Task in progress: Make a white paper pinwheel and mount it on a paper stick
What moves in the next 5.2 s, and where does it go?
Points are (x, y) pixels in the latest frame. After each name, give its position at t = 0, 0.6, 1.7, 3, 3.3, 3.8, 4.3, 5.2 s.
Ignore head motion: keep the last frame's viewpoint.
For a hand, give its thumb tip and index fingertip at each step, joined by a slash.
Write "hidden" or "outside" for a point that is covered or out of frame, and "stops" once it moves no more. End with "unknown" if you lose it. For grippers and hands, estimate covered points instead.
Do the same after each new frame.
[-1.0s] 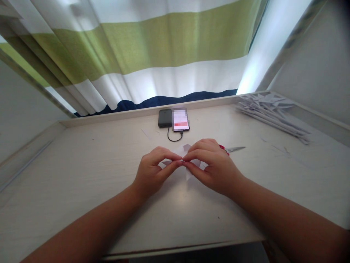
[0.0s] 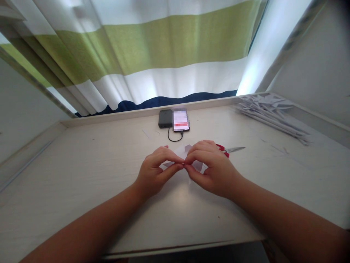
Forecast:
white paper pinwheel: (184, 159) (184, 161) (183, 165) (189, 165) (190, 163) (194, 170) (194, 173) (194, 173)
red-handled scissors: (226, 151) (226, 151) (226, 151) (229, 154) (228, 154) (221, 160) (218, 163) (227, 160)
left hand: (182, 167)/(182, 164) (183, 167)/(182, 170) (177, 166)/(176, 167) (184, 167)/(184, 168) (187, 168)/(187, 169) (190, 172)/(192, 173) (191, 177)/(192, 179) (190, 177)/(192, 177)
right hand: (188, 167)/(187, 169) (190, 170)/(188, 169) (209, 150)/(204, 150) (254, 159)/(229, 146) (273, 140)/(228, 144) (261, 136)/(226, 156) (251, 133)/(224, 159) (250, 135)/(228, 155)

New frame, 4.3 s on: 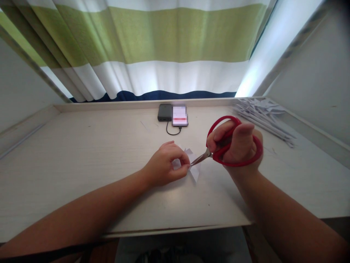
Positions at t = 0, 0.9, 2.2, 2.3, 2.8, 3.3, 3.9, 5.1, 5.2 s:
white paper pinwheel: (190, 164) (189, 164) (182, 160) (182, 161) (179, 159) (178, 157) (181, 154) stops
red-handled scissors: (214, 150) (223, 147) stops
left hand: (186, 166)/(187, 168) (186, 167)/(187, 167) (171, 164)/(176, 167) (171, 164)/(177, 169) (170, 162)/(177, 165) (178, 160)/(181, 154) (179, 156)/(180, 149) (179, 154)/(176, 147) (179, 154)/(176, 147)
right hand: (247, 122)/(220, 148) (246, 123)/(223, 145) (196, 159)/(192, 160) (195, 159)/(191, 160) (190, 160)/(188, 157) (186, 158)/(181, 155) (185, 155)/(181, 148) (185, 157)/(179, 150) (186, 157)/(178, 152)

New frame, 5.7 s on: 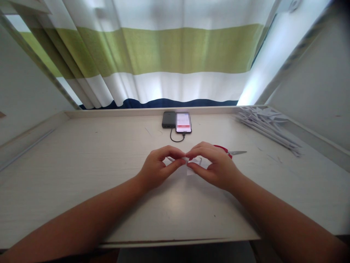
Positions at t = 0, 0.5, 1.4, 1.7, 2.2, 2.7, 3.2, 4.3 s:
left hand: (184, 163)/(185, 158) (185, 162)/(187, 155) (185, 165)/(185, 159) (186, 164)/(186, 162) (186, 163)/(187, 161) (185, 164)/(185, 163) (185, 164)/(184, 163) (183, 168)/(184, 169)
right hand: (190, 166)/(186, 159) (190, 163)/(188, 160) (190, 164)/(189, 164) (191, 165)/(190, 166) (191, 166)/(191, 166) (192, 167)/(191, 167) (190, 167)/(187, 168) (193, 167)/(192, 169)

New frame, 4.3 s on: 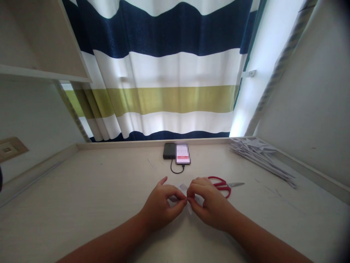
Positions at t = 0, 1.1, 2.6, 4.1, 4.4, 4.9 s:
white paper pinwheel: (186, 197) (184, 196) (202, 215) (197, 209) (191, 201) (191, 202)
red-handled scissors: (227, 186) (215, 188) (222, 200) (215, 174) (217, 177) (231, 189)
left hand: (184, 203)/(185, 203) (181, 195)/(181, 197) (201, 217)/(202, 219) (192, 213)/(195, 212) (188, 213)/(190, 208) (186, 215)/(189, 211)
right hand: (193, 202)/(193, 204) (216, 186)/(214, 184) (233, 186)/(218, 179) (210, 171)/(216, 173) (214, 177)/(215, 179) (204, 184)/(201, 181)

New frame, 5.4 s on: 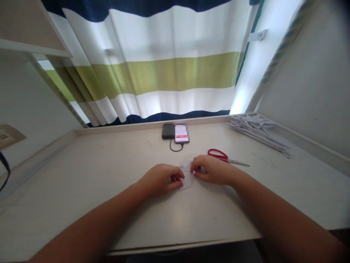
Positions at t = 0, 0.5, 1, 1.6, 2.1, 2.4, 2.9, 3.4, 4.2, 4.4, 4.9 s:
left hand: (181, 184)/(183, 180) (179, 183)/(182, 179) (179, 184)/(182, 180) (177, 183)/(180, 182) (175, 185)/(179, 185) (175, 183)/(177, 185) (173, 182)/(178, 181) (174, 185)/(175, 186) (184, 172)/(184, 173) (185, 172)/(185, 172) (186, 175)/(184, 175)
right hand: (197, 174)/(192, 174) (196, 172)/(193, 173) (192, 172)/(191, 173) (189, 172)/(191, 173) (191, 173)/(191, 174) (191, 173)/(191, 174) (191, 173)/(191, 175) (192, 173)/(192, 174) (191, 172)/(191, 175) (191, 172)/(191, 174) (194, 178)/(191, 176)

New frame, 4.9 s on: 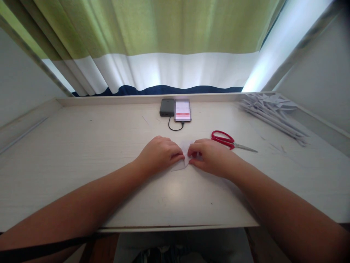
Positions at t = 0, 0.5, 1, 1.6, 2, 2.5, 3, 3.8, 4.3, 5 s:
right hand: (192, 161)/(189, 159) (191, 158)/(187, 160) (191, 157)/(184, 159) (191, 156)/(186, 158) (191, 156)/(186, 159) (193, 156)/(187, 157) (187, 154)/(187, 159) (186, 157)/(189, 154) (193, 171)/(187, 167) (196, 170)/(188, 165)

